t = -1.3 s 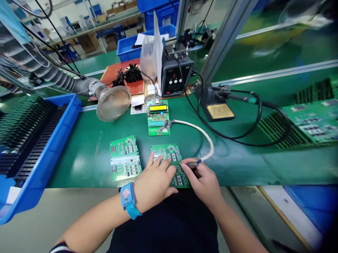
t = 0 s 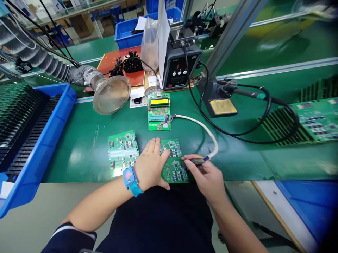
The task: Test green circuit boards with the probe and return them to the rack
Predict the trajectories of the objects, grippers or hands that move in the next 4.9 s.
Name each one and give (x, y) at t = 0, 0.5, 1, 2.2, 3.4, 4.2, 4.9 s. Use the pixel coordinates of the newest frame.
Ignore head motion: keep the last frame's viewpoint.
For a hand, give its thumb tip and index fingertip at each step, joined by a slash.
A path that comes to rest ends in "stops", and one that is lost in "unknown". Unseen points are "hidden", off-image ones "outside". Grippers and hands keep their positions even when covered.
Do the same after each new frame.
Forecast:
test probe with white-wrapped cable: (198, 161) (190, 140) stops
left hand: (169, 190)/(168, 152) (123, 179)/(124, 140) (168, 182)/(176, 177) (172, 179)/(176, 175) (171, 181)/(177, 175) (171, 156)/(170, 146) (166, 158)/(166, 138)
right hand: (187, 159)/(185, 158) (179, 138)/(178, 137) (176, 139)/(176, 138) (180, 140)/(178, 140) stops

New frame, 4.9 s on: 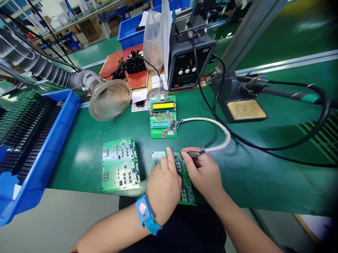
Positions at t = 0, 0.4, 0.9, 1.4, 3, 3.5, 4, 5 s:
test probe with white-wrapped cable: (195, 154) (195, 154) (195, 154) (208, 180) hidden hidden hidden (202, 178)
green circuit board panel: (173, 177) (173, 178) (173, 178) (172, 176) (163, 163) (167, 169) (171, 175) (171, 175)
left hand: (170, 172)/(169, 149) (177, 199)/(177, 182) (183, 209)/(176, 182) (182, 207)/(175, 183) (153, 172)/(152, 164) unknown
right hand: (184, 152)/(182, 152) (185, 152)/(183, 152) (183, 151)/(182, 151) (193, 177)/(191, 175) unknown

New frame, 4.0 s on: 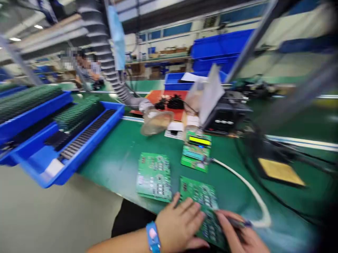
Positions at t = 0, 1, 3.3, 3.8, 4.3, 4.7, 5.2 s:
test probe with white-wrapped cable: hidden (242, 222) hidden hidden (229, 192) (229, 192) (247, 224)
left hand: outside/(206, 216) (214, 247)/(209, 218) (136, 173)/(125, 149) (8, 124)/outside outside/(212, 242) (205, 239)/(208, 227) (205, 240)/(208, 229)

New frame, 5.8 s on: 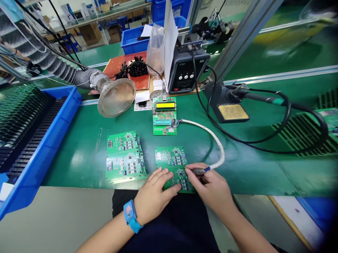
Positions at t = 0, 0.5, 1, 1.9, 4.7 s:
green circuit board panel: (173, 168) (173, 168) (174, 169) (175, 170) outside
left hand: (176, 192)/(181, 185) (176, 192)/(180, 186) (182, 198)/(177, 174) (192, 202)/(176, 151) outside

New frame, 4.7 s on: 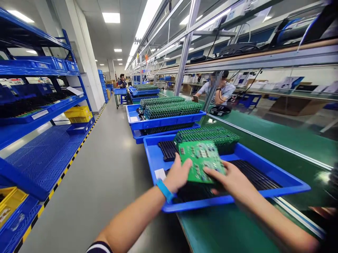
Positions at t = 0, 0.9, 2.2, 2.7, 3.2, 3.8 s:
green circuit board panel: (202, 162) (178, 142) hidden hidden hidden hidden
green circuit board panel: hidden hidden hidden hidden (290, 192) (235, 174)
blue tray with black slotted racks: (222, 169) (222, 169) (209, 169) (185, 174) (176, 181) (176, 181)
left hand: (193, 158)/(184, 149) (181, 147)/(179, 134) (174, 198)/(163, 187) (152, 207)/(145, 201) (184, 178)/(181, 182) (235, 151)/(230, 149)

